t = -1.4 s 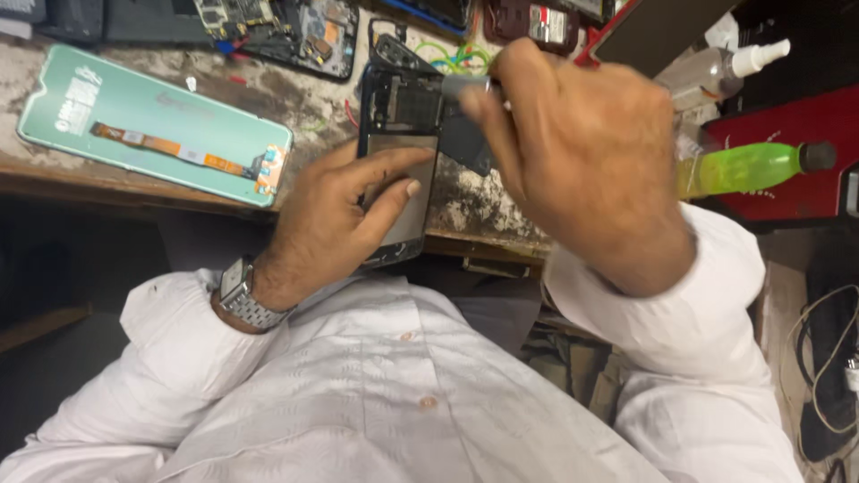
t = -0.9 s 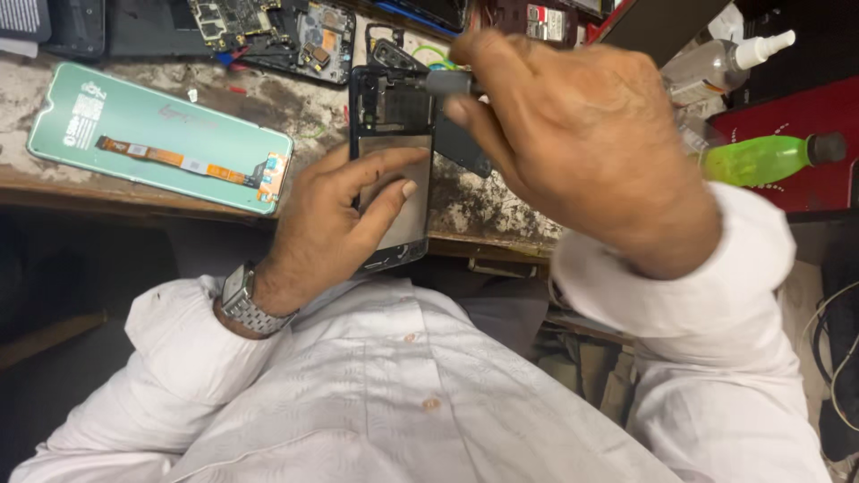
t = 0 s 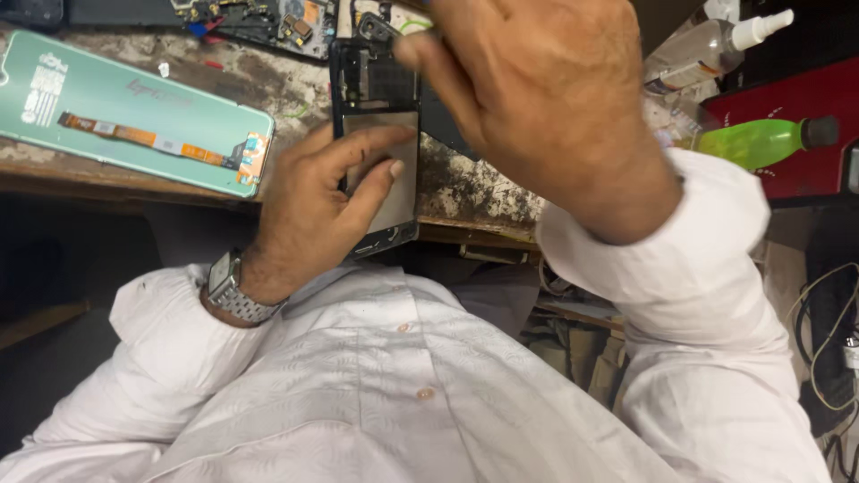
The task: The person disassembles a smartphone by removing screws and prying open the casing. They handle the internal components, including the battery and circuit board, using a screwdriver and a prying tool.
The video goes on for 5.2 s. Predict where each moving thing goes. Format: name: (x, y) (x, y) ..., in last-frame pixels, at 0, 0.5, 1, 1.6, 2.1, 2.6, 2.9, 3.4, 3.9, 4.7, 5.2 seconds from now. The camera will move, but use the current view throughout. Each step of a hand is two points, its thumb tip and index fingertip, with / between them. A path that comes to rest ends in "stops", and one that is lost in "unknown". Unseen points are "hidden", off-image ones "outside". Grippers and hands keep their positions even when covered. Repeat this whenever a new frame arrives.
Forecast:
black smartphone frame: (377, 145) (372, 145) (372, 137) (377, 138) (387, 130) (386, 129) (388, 128) (386, 140) (387, 131) (383, 126) (381, 123)
silver precision screwdriver: (437, 46) (431, 43) (500, 88) (521, 103) (479, 146) (478, 148) (479, 149) (481, 151) (481, 150) (470, 148) (467, 152)
left hand: (393, 165)/(405, 132) (394, 164)/(406, 130) (394, 155)/(405, 127) (405, 150)/(412, 122) (406, 139)/(410, 127) (404, 137)/(406, 129) stops

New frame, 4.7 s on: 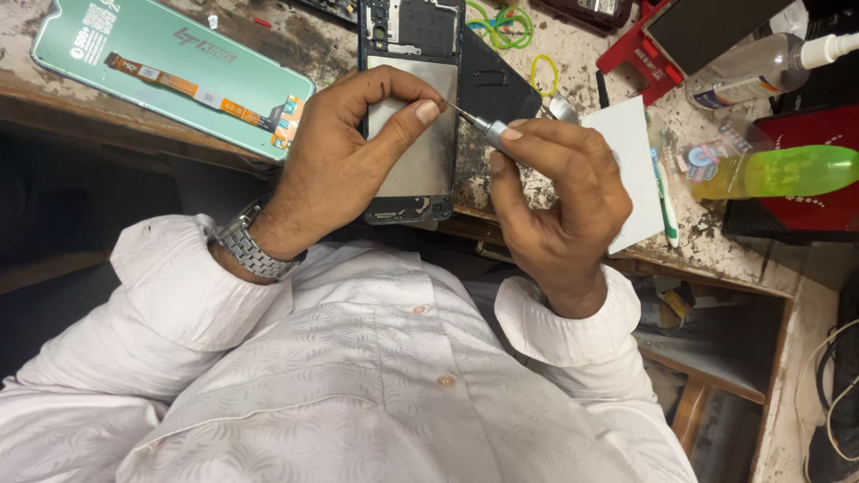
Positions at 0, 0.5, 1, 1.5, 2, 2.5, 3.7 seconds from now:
black smartphone frame: (409, 102) (408, 98) (409, 102) (411, 103) (407, 93) (410, 110) (385, 114)
silver precision screwdriver: (499, 134) (496, 138) (502, 141) (505, 143) (520, 149) (497, 189) (483, 215)
left hand: (430, 110)/(433, 104) (428, 111)/(430, 103) (427, 114)/(431, 103) (428, 117)/(432, 108) (422, 106)/(421, 101) (407, 99)/(409, 102) (391, 127)/(395, 121)
right hand: (495, 147)/(514, 136) (491, 155)/(512, 143) (500, 155)/(520, 144) (506, 156)/(524, 136) (522, 163)/(538, 150) (506, 198)/(513, 189) (501, 230)/(508, 208)

